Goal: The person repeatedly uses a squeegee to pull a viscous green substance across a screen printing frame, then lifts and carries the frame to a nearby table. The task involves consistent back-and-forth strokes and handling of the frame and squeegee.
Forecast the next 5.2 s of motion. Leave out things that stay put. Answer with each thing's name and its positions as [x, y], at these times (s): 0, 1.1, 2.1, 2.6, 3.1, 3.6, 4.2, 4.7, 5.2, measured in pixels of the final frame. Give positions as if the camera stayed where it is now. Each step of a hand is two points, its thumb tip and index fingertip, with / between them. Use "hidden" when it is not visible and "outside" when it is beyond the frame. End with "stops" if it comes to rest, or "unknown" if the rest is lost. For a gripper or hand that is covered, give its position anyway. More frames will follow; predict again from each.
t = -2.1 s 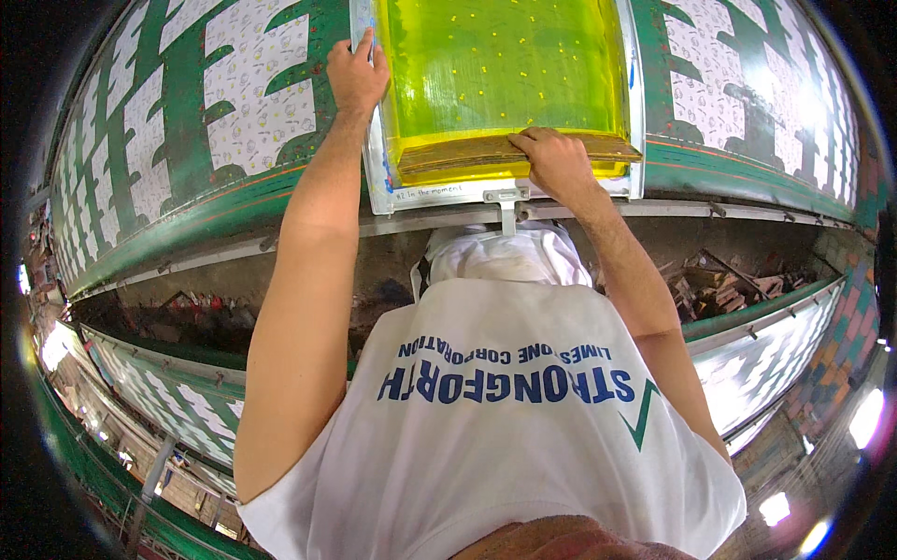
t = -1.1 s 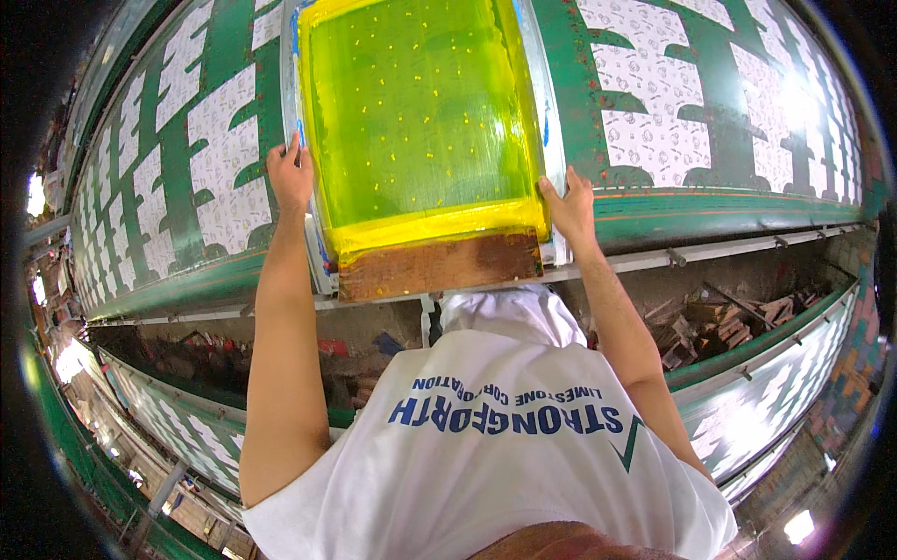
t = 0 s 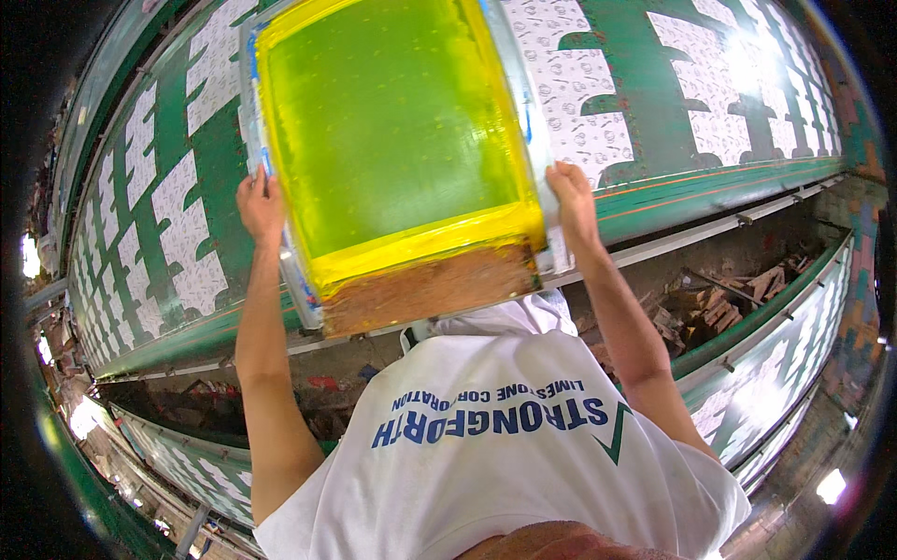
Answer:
metal screen printing frame with yellow-green mesh: [395, 137] [552, 119] [550, 135] [552, 133] [544, 117] [537, 106] [533, 106] [531, 105] [544, 117]
wooden squeegee: [429, 290] [581, 250] [583, 225] [582, 231] [566, 185] [511, 24] [505, 3] outside [568, 124]
left hand: [273, 180]/[262, 166] [419, 141]/[406, 124] [438, 131]/[423, 113] [445, 130]/[429, 113] [431, 135]/[431, 118] [425, 156]/[430, 126] [420, 160]/[427, 127] [417, 159]/[424, 129] [419, 147]/[425, 122]
right hand: [549, 171]/[549, 168] [650, 171]/[658, 152] [593, 228]/[581, 207] [595, 233]/[586, 218] [582, 194]/[568, 174] [521, 31]/[516, 24] [512, 7]/outside outside [573, 130]/[570, 126]

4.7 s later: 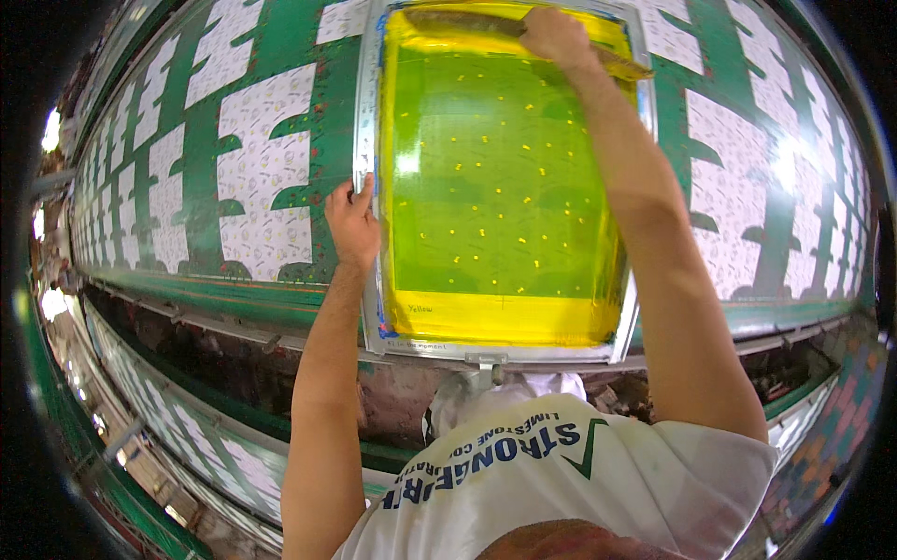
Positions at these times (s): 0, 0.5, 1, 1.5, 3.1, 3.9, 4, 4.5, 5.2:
metal screen printing frame with yellow-green mesh: [502, 171] [512, 187] [513, 196] [509, 194] [609, 199] [714, 225] [714, 224] [697, 224] [709, 228]
wooden squeegee: [530, 34] [529, 207] [506, 311] [502, 338] [578, 344] [688, 344] [688, 345] [705, 342] [713, 314]
left hand: [361, 202]/[372, 174] [367, 189]/[376, 166] [386, 178]/[381, 156] [378, 176]/[372, 156] [432, 152]/[424, 127] [617, 196]/[618, 174] [615, 197]/[615, 175] [629, 192]/[628, 173] [638, 191]/[636, 170]
right hand: [530, 39]/[535, 29] [532, 217]/[532, 210] [515, 322]/[505, 305] [509, 350]/[499, 323] [696, 267]/[708, 259] [754, 281]/[764, 271] [755, 282]/[765, 272] [713, 353]/[712, 337] [726, 323]/[718, 312]

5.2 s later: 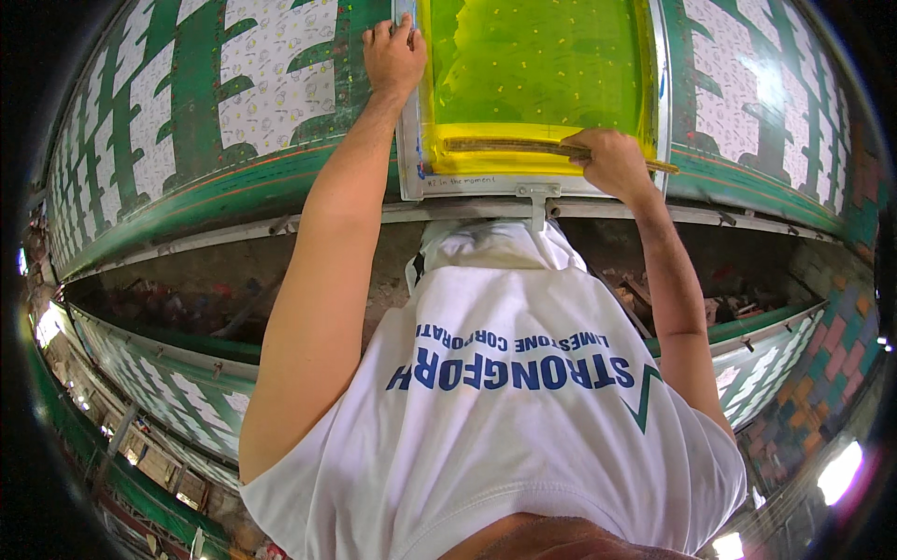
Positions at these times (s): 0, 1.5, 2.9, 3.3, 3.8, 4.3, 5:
metal screen printing frame with yellow-green mesh: [540, 56] [526, 31] [540, 60] [531, 61] [545, 52] [547, 49] [671, 67]
wooden squeegee: [561, 150] outside [556, 147] [552, 183] [545, 191] [546, 196] [664, 190]
left hand: [418, 33]/[410, 16] [391, 61]/[406, 33] [413, 34]/[408, 15] [401, 36]/[399, 18] [391, 40]/[389, 20] [389, 44]/[384, 23] [544, 18]/outside
right hand: [584, 160]/[570, 147] outside [566, 162]/[557, 146] [554, 206]/[549, 167] [649, 127]/[663, 119] [647, 125]/[663, 115] [734, 139]/[743, 133]

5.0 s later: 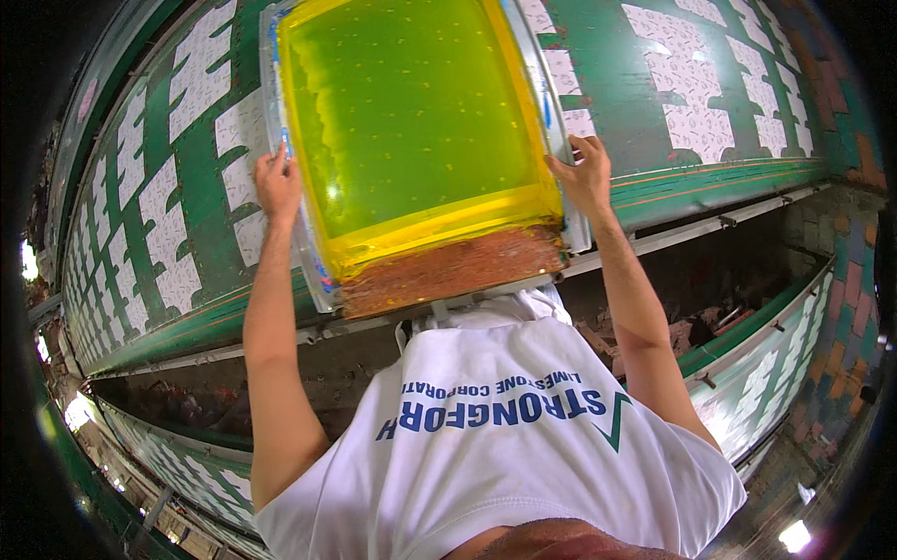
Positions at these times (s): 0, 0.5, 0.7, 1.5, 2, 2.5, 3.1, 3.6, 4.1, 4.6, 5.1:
metal screen printing frame with yellow-green mesh: [415, 129] [503, 115] [505, 119] [503, 132] [507, 128] [499, 111] [491, 107] [496, 116] [504, 128] [508, 133] [499, 129]
wooden squeegee: [451, 272] [541, 255] [544, 257] [548, 253] [548, 241] [510, 102] outside [473, 11] [531, 196] [542, 222] [549, 253]
left hand: [291, 161]/[282, 144] [375, 140]/[365, 122] [375, 142]/[365, 124] [388, 141]/[377, 124] [394, 135]/[386, 119] [391, 140]/[387, 125] [385, 151]/[380, 133] [384, 147]/[380, 130] [386, 134]/[381, 121] [389, 131]/[382, 117] [376, 138]/[370, 122]
right hand: [550, 158]/[568, 139] [620, 160]/[633, 144] [619, 161]/[633, 146] [575, 273]/[555, 248] [564, 243]/[542, 222] [523, 111]/[506, 97] outside [474, 17]/[475, 14] [542, 199]/[531, 190] [559, 229]/[538, 213] [562, 264]/[549, 229]

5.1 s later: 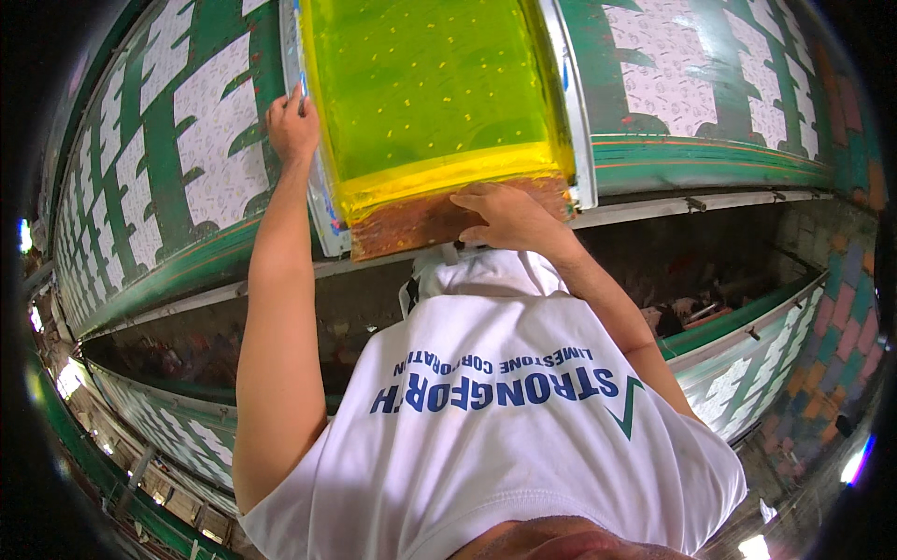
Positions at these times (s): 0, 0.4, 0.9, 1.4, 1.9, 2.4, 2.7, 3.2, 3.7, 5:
metal screen printing frame with yellow-green mesh: [435, 87] [432, 85] [439, 71] [518, 36] [641, 50] [651, 63] [660, 75] [648, 87] [648, 91] [640, 56]
wooden squeegee: [460, 217] [462, 217] [460, 223] [530, 195] [660, 187] [670, 189] [676, 188] [684, 172] [681, 150] outside
left hand: [306, 100]/[301, 85] [301, 104]/[295, 87] [303, 106]/[288, 95] [351, 62]/[336, 50] [525, 42]/[510, 25] [548, 51]/[536, 35] [549, 53]/[537, 37] [560, 50]/[546, 33] [559, 47]/[545, 30] [553, 57]/[553, 38]
right hand: [474, 229]/[463, 191] [562, 120]/[583, 106] [566, 121]/[585, 105] [637, 105]/[651, 91] [714, 124]/[722, 115] [719, 127]/[727, 118] [718, 157]/[724, 134] [699, 180]/[687, 159] [693, 158]/[688, 142] outside

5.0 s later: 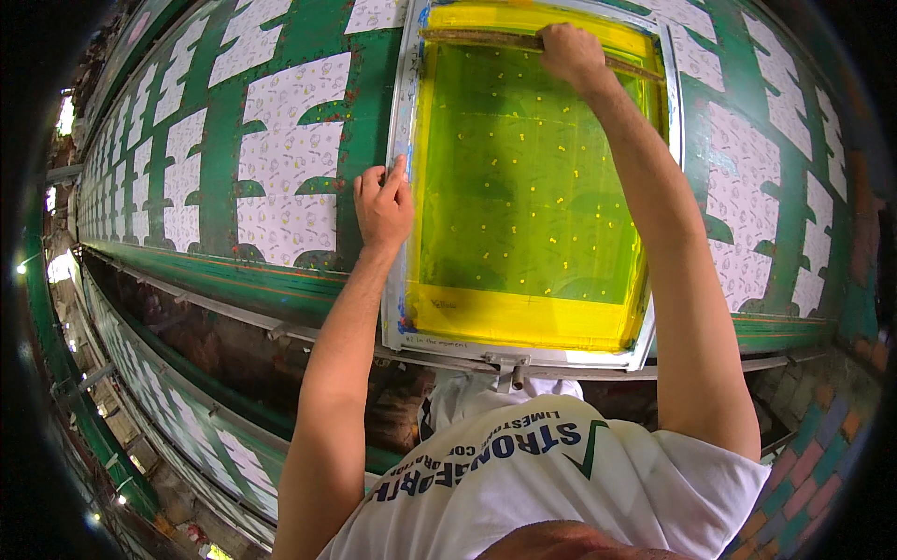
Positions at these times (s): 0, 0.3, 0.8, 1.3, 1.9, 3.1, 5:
metal screen printing frame with yellow-green mesh: [533, 175] [532, 176] [533, 178] [533, 193] [533, 208] [545, 211] [721, 246]
wooden squeegee: [544, 46] [541, 75] [558, 20] [571, 152] [537, 316] [524, 347] [698, 354]
left hand: [402, 180]/[404, 158] [399, 181]/[402, 159] [396, 183]/[400, 160] [398, 173]/[402, 152] [414, 160]/[408, 140] [393, 166]/[389, 144] [634, 198]/[636, 176]
right hand: [548, 53]/[550, 47] [546, 76]/[543, 69] [561, 25]/[565, 21] [570, 159]/[572, 155] [548, 326]/[539, 303] [643, 277]/[666, 267] [761, 295]/[769, 283]

